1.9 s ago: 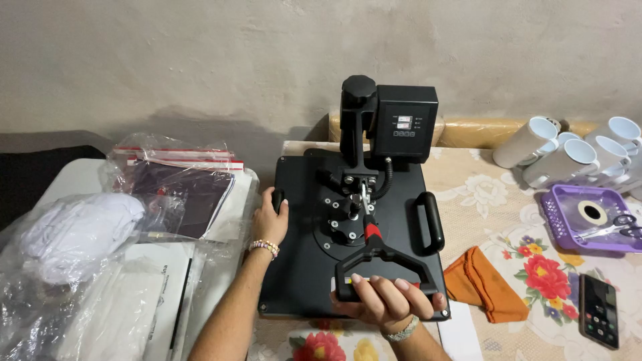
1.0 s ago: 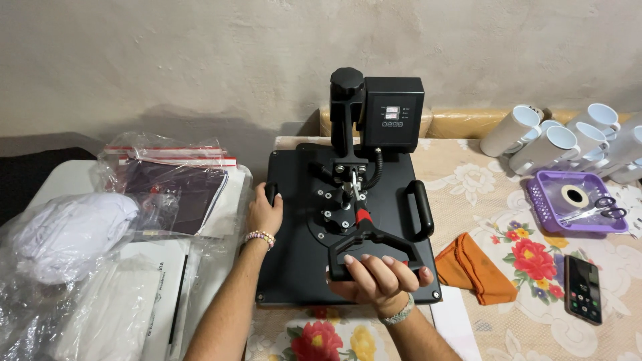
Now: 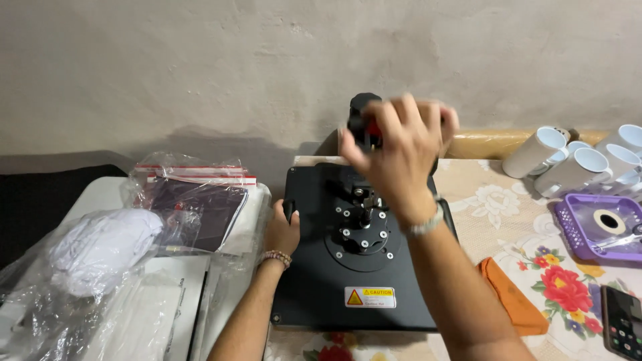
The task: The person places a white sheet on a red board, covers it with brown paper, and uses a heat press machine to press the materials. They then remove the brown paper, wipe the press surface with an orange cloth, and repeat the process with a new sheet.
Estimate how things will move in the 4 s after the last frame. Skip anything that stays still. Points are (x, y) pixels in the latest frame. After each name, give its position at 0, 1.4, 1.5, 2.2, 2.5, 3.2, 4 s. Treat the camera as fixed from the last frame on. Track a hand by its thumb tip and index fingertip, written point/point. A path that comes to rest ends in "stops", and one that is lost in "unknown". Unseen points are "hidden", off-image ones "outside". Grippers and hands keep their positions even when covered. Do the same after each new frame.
black swing-away heat press: (361, 233) (406, 230) (419, 224) (446, 169) stops
brown protective sheet: hidden (325, 262) (325, 262) (325, 262) (325, 262) (356, 255) outside
left hand: (295, 213)/(285, 202) (336, 235)/(334, 241) (351, 237)/(353, 245) (427, 203)/(419, 212) (440, 235)/(438, 237) (255, 331)/(270, 300) outside
right hand: (341, 125)/(368, 115) (571, 344)/(566, 334) (576, 343)/(570, 333) (554, 355)/(546, 348) (511, 342)/(502, 324) (461, 292)/(462, 286) outside

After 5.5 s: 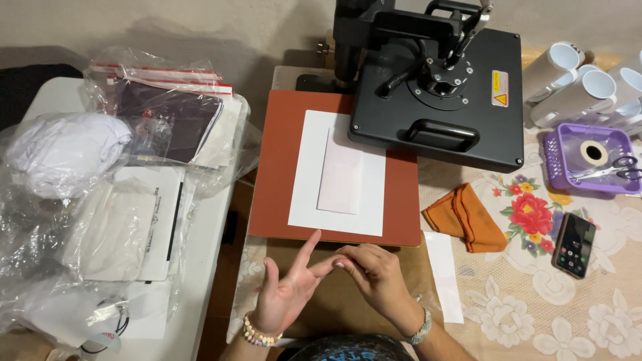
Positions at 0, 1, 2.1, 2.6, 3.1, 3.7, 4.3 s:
pale pink transfer paper packet: (341, 170) (346, 171) (265, 247) outside outside hidden hidden
left hand: (265, 260)/(318, 230) (318, 164)/(314, 169) (246, 269)/(246, 264) outside outside (271, 268)/(338, 248) (392, 256)/(439, 240)
right hand: (338, 263)/(338, 252) (370, 171)/(376, 170) (336, 216)/(331, 215) (309, 245)/(305, 247) (307, 251)/(303, 252) (350, 294)/(342, 273) (460, 273)/(450, 263)

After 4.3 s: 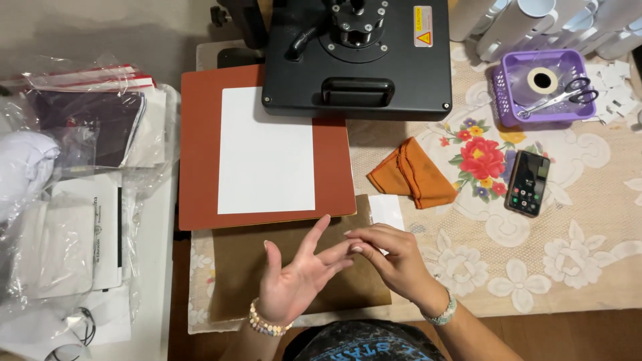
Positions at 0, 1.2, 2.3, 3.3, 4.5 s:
white transfer paper packet: (387, 216) (387, 216) hidden (390, 241) (405, 230)
orange cloth: (411, 174) (411, 174) (416, 176) (435, 184) (435, 184)
left hand: (266, 243)/(329, 214) (280, 245)/(337, 219) (442, 283)/(434, 210) (390, 276)/(383, 247) (392, 247)/(390, 236)
right hand: (354, 246)/(347, 236) (355, 265)/(353, 258) (435, 208)/(416, 198) (393, 226)/(407, 214) (410, 220)/(414, 212)

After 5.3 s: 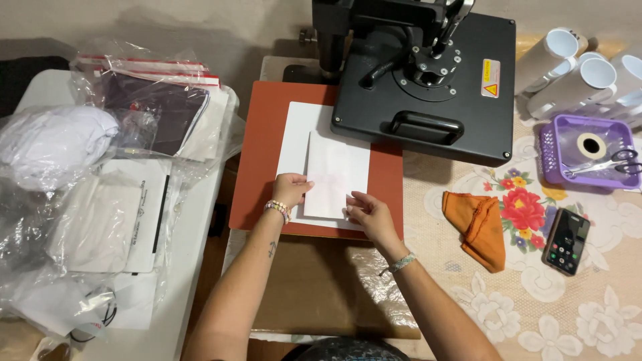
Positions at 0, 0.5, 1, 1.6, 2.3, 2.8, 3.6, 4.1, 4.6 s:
brown protective sheet: (331, 286) (331, 286) (329, 282) (329, 290) (326, 214) (323, 233) (310, 244) (310, 240) (302, 246)
white transfer paper packet: (329, 174) (331, 134) stops
left hand: (312, 183)/(305, 179) (290, 193)/(286, 190) (252, 289)/(246, 287) (240, 319)/(215, 330) (236, 204)/(218, 186) (243, 274)/(239, 264) (227, 274)/(229, 272) (231, 270)/(234, 262) (221, 254)/(227, 244)
right hand: (346, 209)/(351, 193) (393, 246)/(396, 237) (406, 290)/(412, 284) (431, 333)/(431, 329) (426, 232)/(437, 225) (407, 276)/(403, 281) (392, 279)/(389, 272) (387, 299)/(385, 300) (430, 280)/(427, 277)

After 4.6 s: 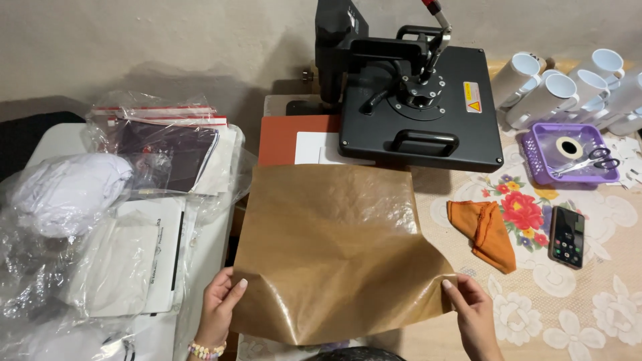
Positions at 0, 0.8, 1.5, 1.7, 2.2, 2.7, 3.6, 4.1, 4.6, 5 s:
black swing-away heat press: (419, 100) (419, 100) (419, 100) (419, 100) (417, 108) (413, 140) (326, 177) (329, 171) (327, 177) (330, 172)
brown protective sheet: (336, 253) (331, 190) (330, 189) (332, 188) (401, 247) stops
left hand: (245, 281)/(249, 271) (257, 222)/(246, 209) (265, 221)/(247, 205) (346, 188)/(336, 169) (449, 155)/(431, 139) (404, 182)/(384, 176) (261, 170)/(272, 149) (256, 155)/(245, 132) (259, 155)/(245, 134) (266, 156)/(243, 136)
right hand: (447, 283)/(443, 282) (416, 235)/(422, 235) (421, 239)/(421, 242) (421, 246)/(421, 250) (411, 251)/(406, 248) (425, 262)/(421, 255) (420, 224)/(421, 217) unknown

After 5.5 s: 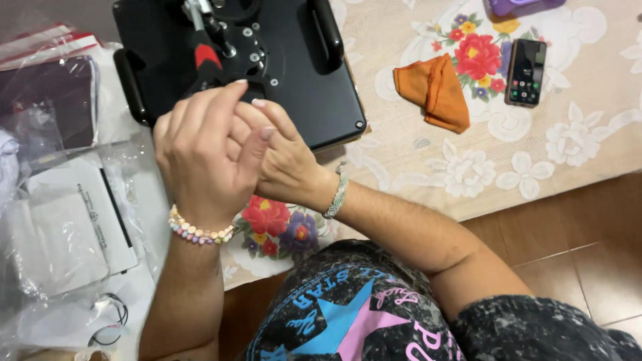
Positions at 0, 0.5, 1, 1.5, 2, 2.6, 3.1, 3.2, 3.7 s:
black swing-away heat press: (239, 65) (192, 54) (150, 54) (142, 50) (168, 58) (217, 67) (268, 49) (273, 51) (268, 54)
black smartphone: (526, 72) (526, 72) (526, 72) (526, 72) (526, 72) (526, 72) (526, 72) (527, 76) (490, 82)
left hand: (252, 125)/(233, 85) (268, 134)/(232, 106) (260, 130)/(232, 112) (247, 122)/(226, 114) (256, 124)/(233, 110) (262, 137)/(237, 105) (224, 134)/(220, 132) (220, 131)/(218, 129) (205, 135)/(203, 136)
right hand: (225, 155)/(206, 131) outside outside outside (408, 101)/(411, 91) (418, 169)/(425, 154) (499, 108)/(557, 87) (503, 103)/(555, 79) (479, 103)/(512, 73)

